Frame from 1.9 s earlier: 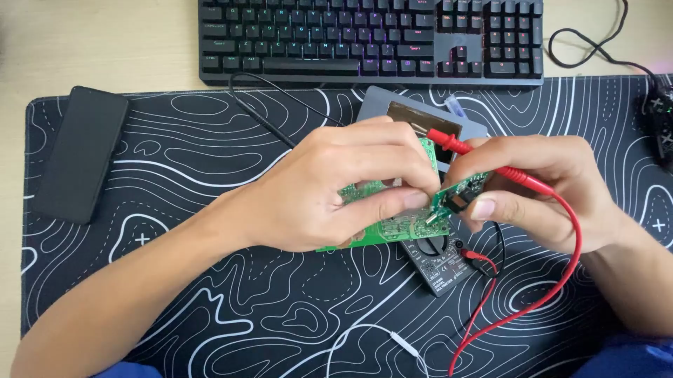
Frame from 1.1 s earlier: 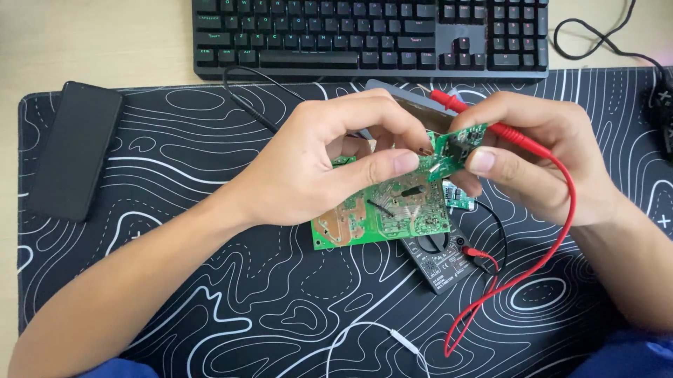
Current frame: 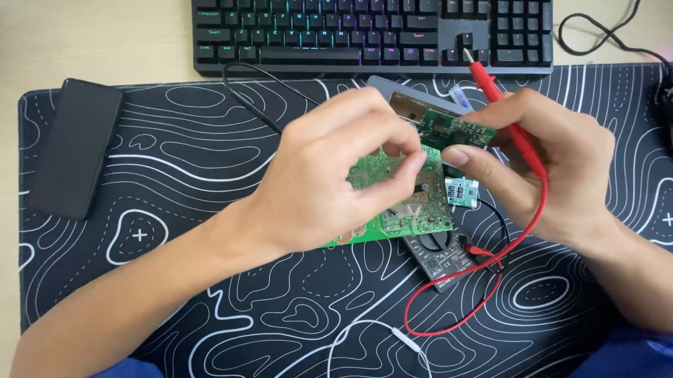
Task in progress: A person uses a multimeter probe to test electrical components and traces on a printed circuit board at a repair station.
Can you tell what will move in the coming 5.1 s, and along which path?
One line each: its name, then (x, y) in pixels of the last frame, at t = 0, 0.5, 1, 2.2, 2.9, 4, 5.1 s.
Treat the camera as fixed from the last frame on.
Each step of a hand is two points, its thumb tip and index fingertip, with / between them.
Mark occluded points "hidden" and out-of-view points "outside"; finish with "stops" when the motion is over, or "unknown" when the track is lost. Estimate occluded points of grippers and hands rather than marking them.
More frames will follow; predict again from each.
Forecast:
red multimeter probe: (508, 119) (508, 139) (511, 145) (508, 126) (498, 129) (520, 177) (505, 203)
small green circuit board: (455, 132) (452, 151) (458, 160) (461, 140) (454, 155) (420, 138) (419, 192)
left hand: (419, 151)/(411, 157) (416, 151)/(405, 153) (421, 156)/(400, 177) (434, 150)/(424, 143) (448, 195)/(448, 123) (408, 167)/(423, 106) (396, 209)/(425, 164)
right hand: (446, 153)/(474, 131) (441, 177)/(466, 144) (444, 187)/(472, 154) (450, 162)/(471, 146) (486, 147)/(447, 137) (504, 180)/(500, 147) (488, 205)/(478, 177)

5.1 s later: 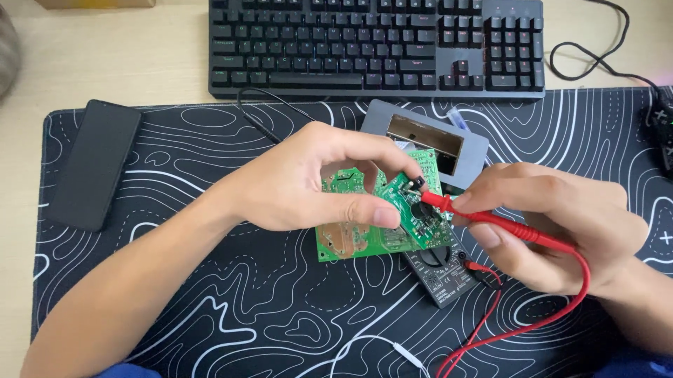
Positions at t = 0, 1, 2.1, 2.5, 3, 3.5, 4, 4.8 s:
red multimeter probe: (494, 222) (486, 219) (488, 173) (499, 161) (489, 148) (485, 155) (477, 156) (495, 135)
small green circuit board: (413, 210) (425, 203) (424, 170) (416, 154) (431, 185) (435, 191) stops
left hand: (391, 226)/(419, 184) (411, 214)/(442, 169) (413, 205)/(439, 136) (415, 192)/(431, 125) (427, 200)/(441, 156) (425, 197)/(443, 164) (428, 193)/(448, 164) (434, 222)/(448, 161)
right hand: (478, 223)/(468, 197) (482, 206)/(460, 207) (504, 168)/(472, 158) (503, 157)/(481, 150) (448, 186)/(452, 169) (453, 186)/(453, 177) (453, 183)/(449, 176) (454, 187)/(464, 159)

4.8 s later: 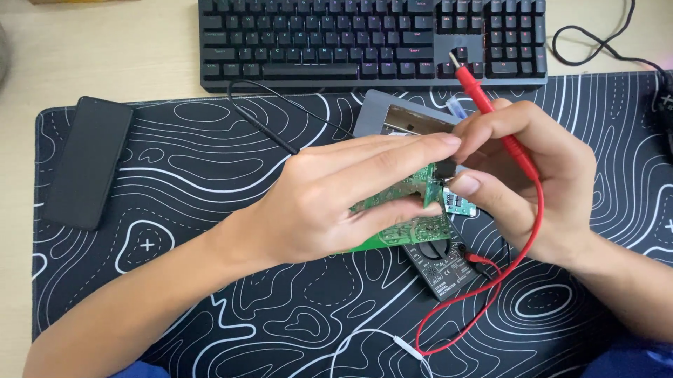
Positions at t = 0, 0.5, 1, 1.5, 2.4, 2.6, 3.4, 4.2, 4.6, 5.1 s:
red multimeter probe: (496, 123) (489, 120) (489, 103) (510, 172) (520, 179) (522, 175) (514, 171) (515, 167) stops
small green circuit board: (434, 181) (434, 182) (426, 137) (465, 203) (472, 211) (473, 208) (462, 191) (463, 190) (465, 188) (468, 191)
left hand: (433, 213)/(447, 150) (431, 213)/(447, 153) (417, 170)/(426, 101) (321, 197)/(305, 202) (319, 193)/(295, 210) (319, 191)/(296, 209) (320, 190)/(295, 208) (305, 170)/(283, 200) (263, 222)/(258, 254) (193, 370)/(193, 373)
right hand: (454, 178)/(464, 148) (453, 182)/(466, 148) (431, 175)/(444, 108) (479, 232)/(477, 185) (482, 231)/(482, 191) (482, 230)/(487, 188) (470, 212)/(475, 177) (471, 211)/(476, 176) (472, 210)/(478, 174) (477, 212)/(478, 176)

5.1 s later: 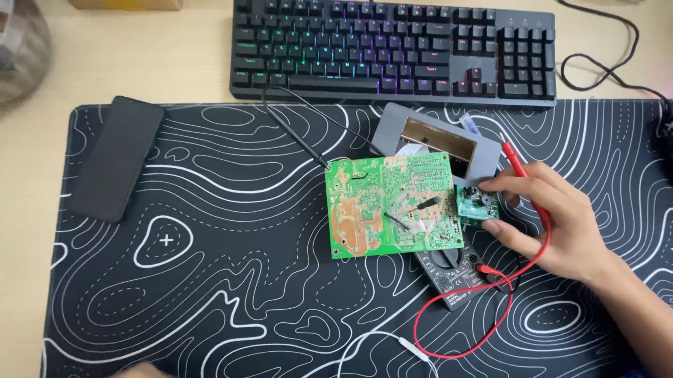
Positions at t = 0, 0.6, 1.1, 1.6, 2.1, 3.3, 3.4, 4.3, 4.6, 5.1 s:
red multimeter probe: (526, 181) (522, 182) (521, 184) (517, 190) (516, 192) (491, 199) (489, 198) (483, 195) (481, 193) (474, 192)
small green circuit board: (477, 204) (476, 207) (477, 211) (476, 217) (475, 221) (469, 223) (469, 222) stops
left hand: (200, 367)/(199, 370) (336, 213)/(310, 239) (329, 205)/(321, 223) (328, 205)/(321, 223) (329, 204)/(322, 223) (331, 203)/(324, 222) (331, 204)/(323, 222) (330, 204)/(327, 223) stops
right hand: (486, 225)/(487, 189) (486, 228)/(483, 192) (490, 228)/(484, 194) (488, 235)/(479, 201) (485, 240)/(480, 205) (466, 227)/(462, 205) (464, 227)/(460, 205) (457, 225)/(458, 203) (456, 226)/(456, 203) (458, 225)/(451, 203)

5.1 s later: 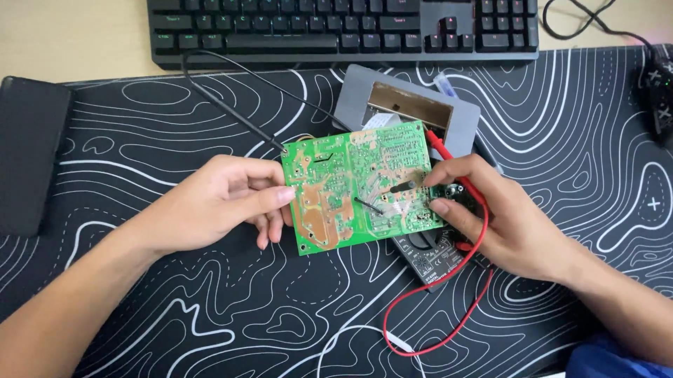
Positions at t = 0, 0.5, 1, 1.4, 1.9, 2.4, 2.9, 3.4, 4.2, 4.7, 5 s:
red multimeter probe: (455, 168) (459, 162) (504, 164) (485, 185) (491, 180) (493, 179) (481, 171) (496, 170) (482, 183) (478, 181) (474, 179)
left hand: (293, 198)/(295, 217) (292, 199)/(292, 219) (292, 199)/(289, 220) (293, 197)/(287, 220) (294, 196)/(288, 219) (294, 196)/(288, 219) (294, 196)/(291, 217) (297, 197)/(287, 221) (300, 184)/(283, 221) (306, 176)/(281, 223) (305, 173)/(278, 221)
right hand: (439, 207)/(430, 182) (458, 193)/(442, 169) (550, 182)/(505, 162) (512, 195)/(480, 178) (527, 182)/(492, 173) (529, 180)/(494, 176) (440, 191)/(437, 172) (454, 179)/(453, 163) (458, 180)/(445, 171) (453, 182)/(452, 168) (450, 181)/(448, 171)

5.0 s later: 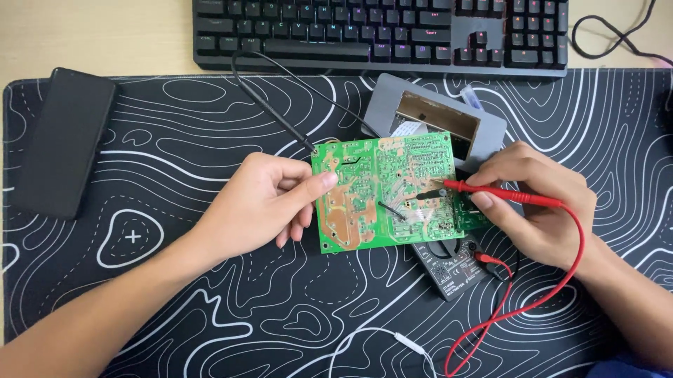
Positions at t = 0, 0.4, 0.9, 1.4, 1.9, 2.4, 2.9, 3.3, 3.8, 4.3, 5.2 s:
red multimeter probe: (501, 193) (497, 185) (495, 185) (493, 189) (496, 197) (491, 211) (496, 199) (534, 183) (482, 183) (478, 189) (483, 190)
right hand: (476, 193)/(474, 183) (473, 186)/(470, 173) (470, 188)/(467, 174) (470, 191)/(466, 177) (471, 198)/(464, 186) (468, 214)/(459, 202) (470, 200)/(464, 188) (524, 200)/(496, 183) (446, 208)/(435, 192) (431, 212)/(442, 206) (428, 211)/(443, 206)

